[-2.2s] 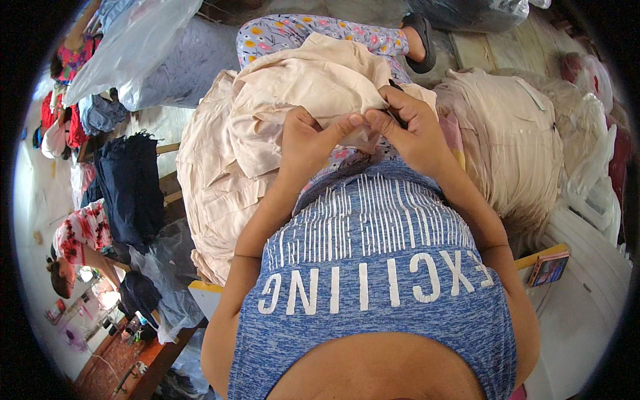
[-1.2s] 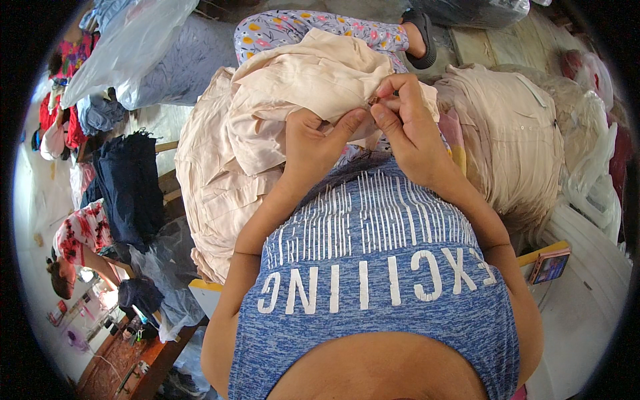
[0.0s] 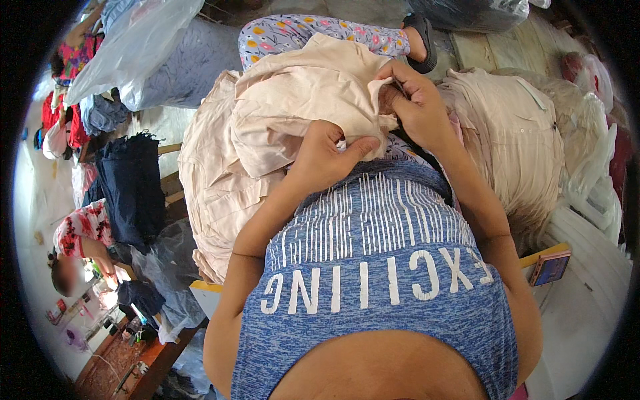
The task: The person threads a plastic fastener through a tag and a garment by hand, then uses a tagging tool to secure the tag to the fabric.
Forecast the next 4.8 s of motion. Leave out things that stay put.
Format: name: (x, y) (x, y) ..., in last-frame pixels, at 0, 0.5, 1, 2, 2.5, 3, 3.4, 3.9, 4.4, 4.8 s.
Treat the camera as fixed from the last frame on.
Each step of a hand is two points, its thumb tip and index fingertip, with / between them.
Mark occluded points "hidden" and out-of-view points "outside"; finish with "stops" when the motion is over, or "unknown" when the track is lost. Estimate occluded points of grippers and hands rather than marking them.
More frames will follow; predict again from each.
beige shirt: (312, 90) (312, 86) (313, 86) (313, 87) (312, 91) (330, 92) (293, 103) (312, 97) (315, 118) (311, 122)
small metal snips with black strap: (399, 90) (382, 106) (378, 104) (396, 97) (394, 78) (399, 117) (354, 91) outside (331, 51) (309, 60)
left hand: (365, 142)/(360, 133) (362, 126)/(362, 118) (364, 123)/(366, 117) (360, 123)/(360, 117) (352, 145)/(335, 154) (338, 104)/(327, 85) (269, 99)/(264, 98) (266, 78)/(265, 77) (273, 86)/(273, 86) (274, 86)/(274, 86)
right hand: (377, 93)/(375, 90) (383, 114)/(387, 88) (383, 112)/(388, 99) (386, 104)/(388, 87) (371, 79)/(370, 87) (366, 73)/(367, 86) (332, 107)/(341, 88) (324, 2)/outside (317, 55)/(316, 49) (297, 65)/(291, 58)

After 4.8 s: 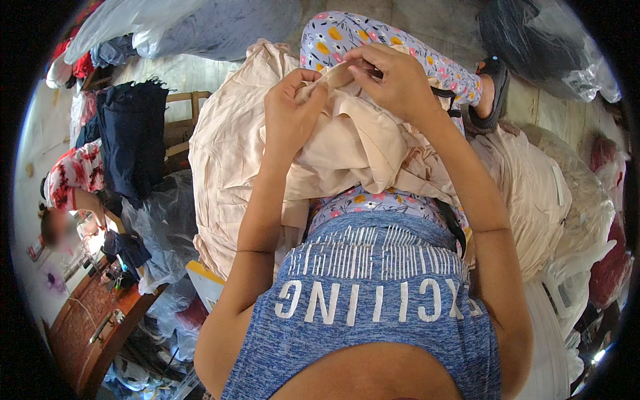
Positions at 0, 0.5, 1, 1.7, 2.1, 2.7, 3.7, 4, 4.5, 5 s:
beige shirt: (355, 140) (358, 140) (364, 142) (368, 149) (375, 158) (373, 162) (374, 148) (370, 167) (303, 127) (309, 124)
small metal snips with black strap: (372, 71) (403, 81) (393, 117) (411, 114) (419, 132) (425, 137) (405, 127) (418, 124) (417, 128) (425, 134)
left hand: (324, 87)/(323, 85) (323, 101)/(326, 96) (337, 115)/(339, 109) (359, 113)/(350, 85) (365, 125)/(359, 109) (363, 118)/(365, 109) (363, 123)/(364, 115) (383, 123)/(381, 114) (380, 124)/(379, 113) (395, 126)/(392, 117)
right hand: (357, 72)/(353, 60) (376, 78)/(375, 69) (385, 101)/(382, 89) (374, 125)/(375, 113) (395, 129)/(397, 119) (394, 137)/(390, 122) (403, 134)/(400, 116) (409, 122)/(406, 111) (397, 121)/(403, 115) (408, 122)/(414, 117)

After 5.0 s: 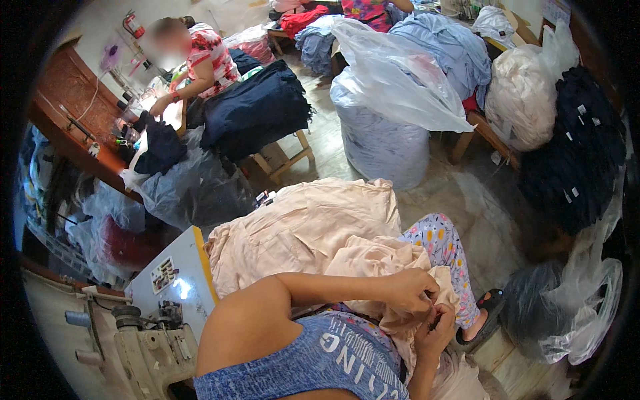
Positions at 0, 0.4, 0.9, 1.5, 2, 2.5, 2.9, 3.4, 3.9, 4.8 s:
beige shirt: (385, 265) (378, 268) (403, 303) (422, 306) (421, 309) (419, 311) (417, 310) (418, 309) (419, 319) (419, 314)
small metal snips with black strap: (435, 322) (456, 323) (445, 320) (457, 328) (453, 322) (454, 318) (451, 319) (459, 319) (448, 321) (443, 327)
left hand: (426, 306)/(427, 301) (424, 309)/(425, 304) (425, 297)/(426, 285) (430, 287)/(434, 277) (437, 287)/(440, 280) (434, 292)/(440, 285) (430, 291)/(437, 285) (429, 290)/(434, 284) (426, 301)/(440, 288) (429, 297)/(435, 295)
right hand: (432, 309)/(437, 309) (445, 313)/(449, 311) (432, 310)/(435, 309) (444, 315)/(444, 318) (443, 309)/(451, 303) (444, 306)/(447, 303) (441, 305)/(445, 297) (451, 305)/(457, 302) (433, 312)/(438, 309) (434, 313)/(442, 311)

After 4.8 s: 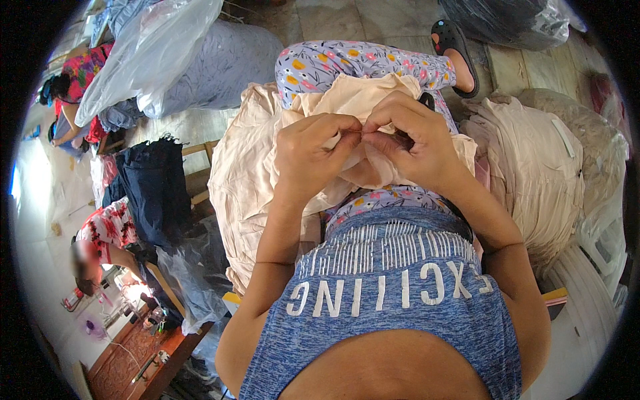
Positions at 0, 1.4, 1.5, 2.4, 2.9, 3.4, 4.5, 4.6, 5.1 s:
beige shirt: (362, 160) (349, 140) (342, 150) (336, 162) (358, 158) (343, 93) (392, 118) (382, 114) (310, 133)
small metal snips with black strap: (403, 139) (394, 172) (395, 138) (343, 119) (378, 117) outside (507, 85) (546, 122) (417, 123)
left hand: (353, 132)/(353, 124) (307, 221)/(304, 206) (312, 228)/(301, 216) (325, 226)/(310, 218) (311, 202)/(312, 181) (208, 131)/(218, 117) (255, 149)/(281, 119) (253, 140)/(280, 109) (241, 136)/(263, 104)
right hand: (375, 141)/(377, 129) (386, 179)/(385, 171) (378, 158)/(376, 152) (325, 146)/(323, 141) (349, 153)/(355, 134) outside (516, 47)/(500, 36) (575, 70)/(548, 36) (394, 122)/(399, 115)

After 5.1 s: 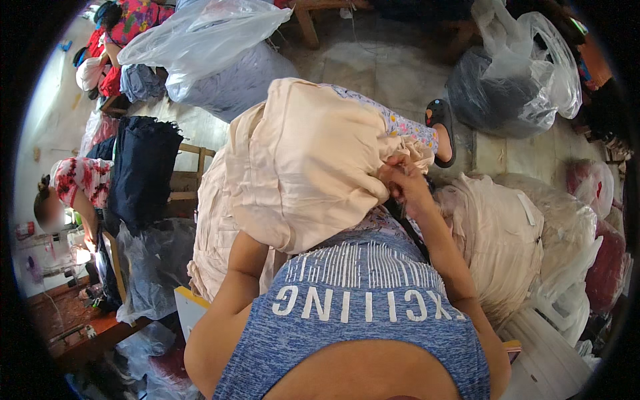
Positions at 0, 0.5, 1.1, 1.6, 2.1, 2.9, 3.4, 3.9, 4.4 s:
beige shirt: (315, 160) (298, 166) (298, 163) (258, 169) (147, 192) (327, 158) stops
beige shirt: (492, 230) (492, 230) (492, 230) (492, 230) (492, 230) (492, 230) (492, 230) (525, 262) (486, 235)
small metal snips with black strap: (402, 172) (422, 185) (402, 182) hidden hidden (382, 198) (491, 247) (481, 265) (429, 217)
left hand: (269, 136)/(290, 122) (256, 146)/(269, 137) (204, 171)/(224, 148) (123, 211)/(130, 179) (87, 318)/(81, 306) (282, 201)/(277, 196) (371, 178)/(384, 165) (401, 205)/(407, 205) (440, 191)/(438, 203)
right hand: (385, 167)/(389, 164) (414, 154)/(419, 152) (398, 153)/(395, 147) unknown

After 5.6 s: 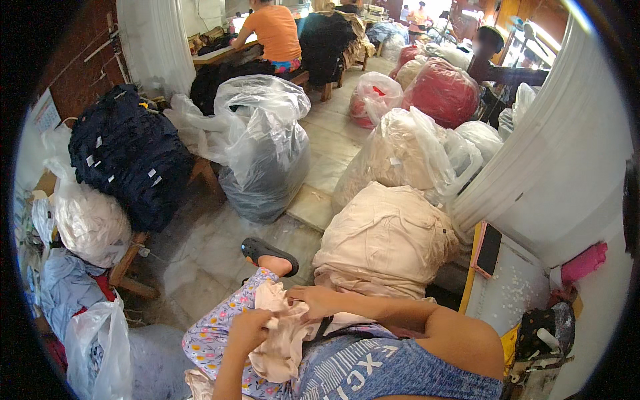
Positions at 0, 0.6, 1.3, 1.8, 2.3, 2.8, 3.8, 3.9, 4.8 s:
beige shirt: (282, 330) (204, 319) (251, 319) (249, 330) (249, 334) (248, 332) (245, 335) stops
small metal snips with black strap: hidden (255, 279) (285, 361) (280, 373) (276, 311) (268, 325) (271, 334) (272, 334) (275, 341)
left hand: (269, 329)/(265, 322) (142, 334)/(138, 330) (252, 336)/(279, 328) (223, 348)/(237, 334) (235, 345)/(247, 327) (255, 337)/(247, 328) (262, 338)/(264, 327) stops
right hand: (302, 319)/(295, 304) (260, 327)/(250, 311) (284, 374)/(281, 372) (284, 390)/(283, 392) (266, 327)/(263, 320) (269, 333)/(266, 324) (280, 326)/(268, 327) (282, 325)/(267, 329) (284, 331)/(270, 336)

